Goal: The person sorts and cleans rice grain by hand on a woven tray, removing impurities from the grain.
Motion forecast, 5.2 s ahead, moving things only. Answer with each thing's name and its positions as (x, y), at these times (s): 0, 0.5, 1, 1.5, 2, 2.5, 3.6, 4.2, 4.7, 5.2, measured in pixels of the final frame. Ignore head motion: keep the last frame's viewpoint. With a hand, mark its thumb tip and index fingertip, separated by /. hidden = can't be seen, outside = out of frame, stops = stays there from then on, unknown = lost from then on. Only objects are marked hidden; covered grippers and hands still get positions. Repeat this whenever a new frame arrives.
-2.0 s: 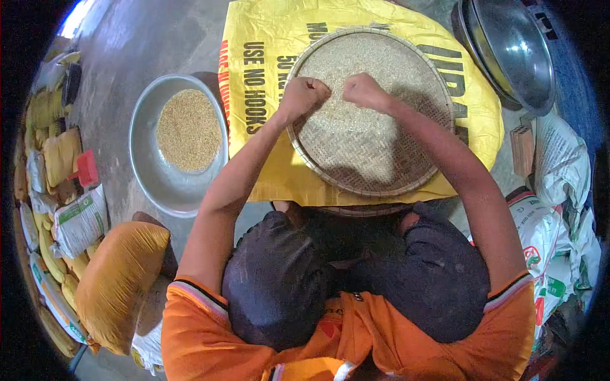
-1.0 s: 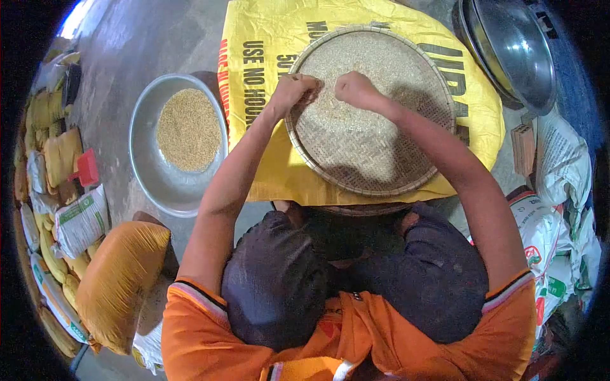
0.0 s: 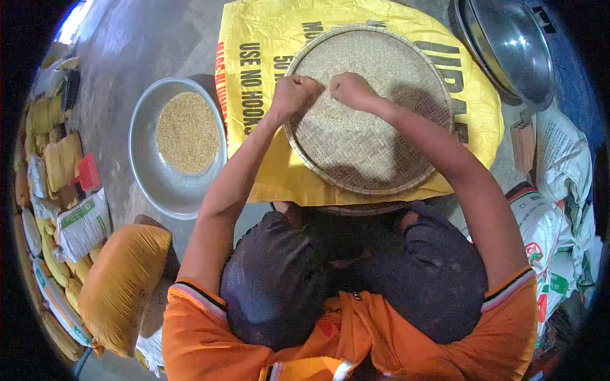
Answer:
small bunch of husked grains and impurities: (318, 88) (317, 94) (319, 95) (324, 105) (324, 104) (333, 110) (326, 102) (336, 106) (345, 101) (338, 92)
left hand: (316, 86)/(314, 93) (319, 94)/(315, 97) (318, 95)/(317, 100) (328, 110)/(322, 108) (327, 105)/(323, 109) (336, 118)/(331, 112) (326, 102)/(328, 105) (339, 112)/(336, 109) (348, 103)/(344, 101) (337, 89)/(342, 95)
right hand: (333, 91)/(335, 91) (332, 97)/(336, 100) (344, 101)/(347, 103) (347, 113)/(348, 111) (345, 111)/(346, 111) (343, 104)/(344, 104) (345, 110)/(346, 110) (354, 101)/(358, 101) (359, 104)/(364, 103) (355, 93)/(356, 92)

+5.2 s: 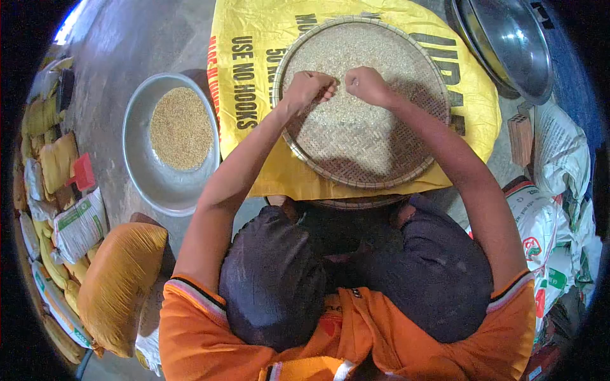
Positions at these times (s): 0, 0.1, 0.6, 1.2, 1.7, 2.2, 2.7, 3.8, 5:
small bunch of husked grains and impurities: (332, 84) (332, 87) (335, 85) (313, 81) (324, 84) (324, 83) (333, 88) (203, 81) hidden
left hand: (331, 80)/(336, 87) (333, 88)/(333, 91) (334, 84)/(334, 88) (313, 81)/(316, 85) (327, 86)/(321, 82) (326, 80)/(327, 85) (337, 90)/(330, 90) (191, 70)/(199, 72) (354, 88)/(353, 87)
right hand: (349, 85)/(350, 84) (352, 83)/(353, 83) (348, 92)/(350, 91) (343, 86)/(345, 88) (343, 88)/(346, 88) (343, 78)/(344, 80) (349, 85)/(350, 86) (359, 77)/(356, 68) (387, 84)/(388, 83)

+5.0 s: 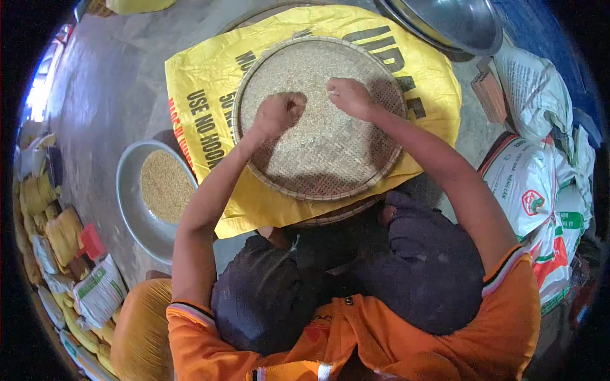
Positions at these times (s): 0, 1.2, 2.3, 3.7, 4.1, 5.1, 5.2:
small bunch of husked grains and impurities: hidden (292, 91) (302, 85) (278, 96) (275, 101) (265, 105) (265, 105)
left hand: (300, 110)/(300, 109) (292, 89)/(297, 93) (307, 87)/(303, 89) (278, 95)/(276, 100) (281, 101)/(277, 104) (263, 103)/(266, 107) (265, 104)/(266, 107)
right hand: (332, 94)/(333, 93) (325, 85)/(325, 87) (315, 78)/(315, 83) (313, 96)/(318, 95) (309, 91)/(312, 93) stops

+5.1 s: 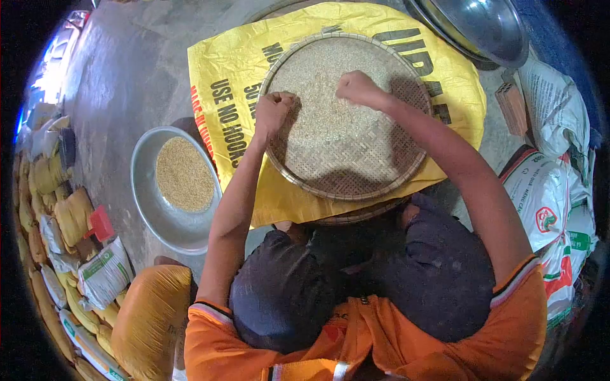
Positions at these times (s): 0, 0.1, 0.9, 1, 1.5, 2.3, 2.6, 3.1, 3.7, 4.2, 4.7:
small bunch of husked grains and impurities: (292, 99) (292, 99) (307, 94) (303, 92) (313, 99) (332, 109) (334, 112) (330, 103) (334, 101) (330, 98) (337, 108)
left hand: (291, 97)/(293, 101) (293, 98)/(293, 101) (309, 91)/(308, 97) (301, 87)/(304, 93) (314, 99)/(314, 105) (336, 113)/(333, 114) (337, 116)/(332, 115) (333, 103)/(333, 106) (337, 105)/(335, 107) (334, 97)/(334, 104) (339, 110)/(338, 113)
right hand: (340, 94)/(344, 94) (338, 92)/(341, 94) (344, 102)/(348, 103) (346, 104)/(348, 105) (338, 102)/(341, 102) (349, 102)/(350, 101) (347, 104)/(347, 103) (351, 99)/(352, 98) (346, 99)/(350, 97) (343, 96)/(346, 94) (351, 96)/(353, 97)

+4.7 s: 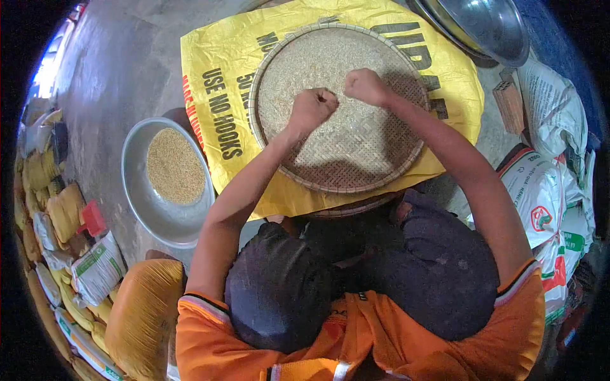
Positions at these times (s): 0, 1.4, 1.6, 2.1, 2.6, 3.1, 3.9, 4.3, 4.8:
small bunch of husked grains and impurities: (332, 99) (328, 98) (330, 100) (308, 92) (317, 100) (307, 94) (316, 88) (305, 92) (313, 94)
left hand: (334, 102)/(333, 105) (331, 102)/(328, 103) (334, 104)/(329, 102) (310, 91)/(311, 98) (323, 104)/(317, 104) (310, 92)/(310, 98) (318, 88)/(317, 94) (304, 91)/(308, 97) (318, 97)/(312, 98)

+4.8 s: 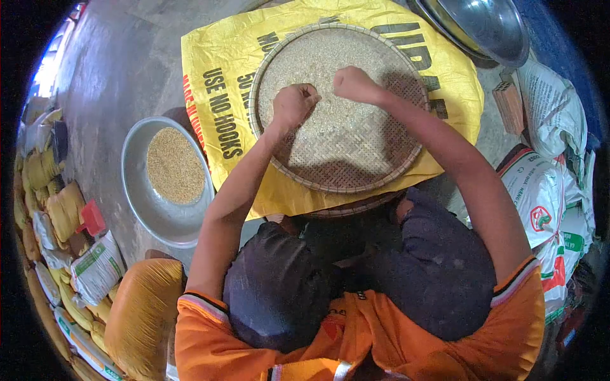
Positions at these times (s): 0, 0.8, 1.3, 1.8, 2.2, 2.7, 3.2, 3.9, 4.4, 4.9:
small bunch of husked grains and impurities: (314, 94) (323, 95) (312, 88) (326, 99) (315, 90) (329, 95) (320, 90) (312, 102) (306, 106) (306, 99)
left hand: (318, 97)/(312, 98) (326, 99)/(323, 96) (316, 83)/(319, 86) (332, 103)/(327, 105) (321, 86)/(321, 93) (333, 101)/(330, 101) (321, 86)/(325, 89) (317, 107)/(314, 106) (308, 108)/(305, 111) (312, 101)/(304, 104)
right hand: (338, 86)/(340, 87) (343, 86)/(344, 89) (338, 93)/(340, 94) (346, 93)/(348, 93) (346, 98)/(347, 97) (344, 97)/(347, 97) (349, 103)/(352, 102) (348, 104)/(351, 101) (345, 98)/(351, 98) (339, 95)/(342, 96)

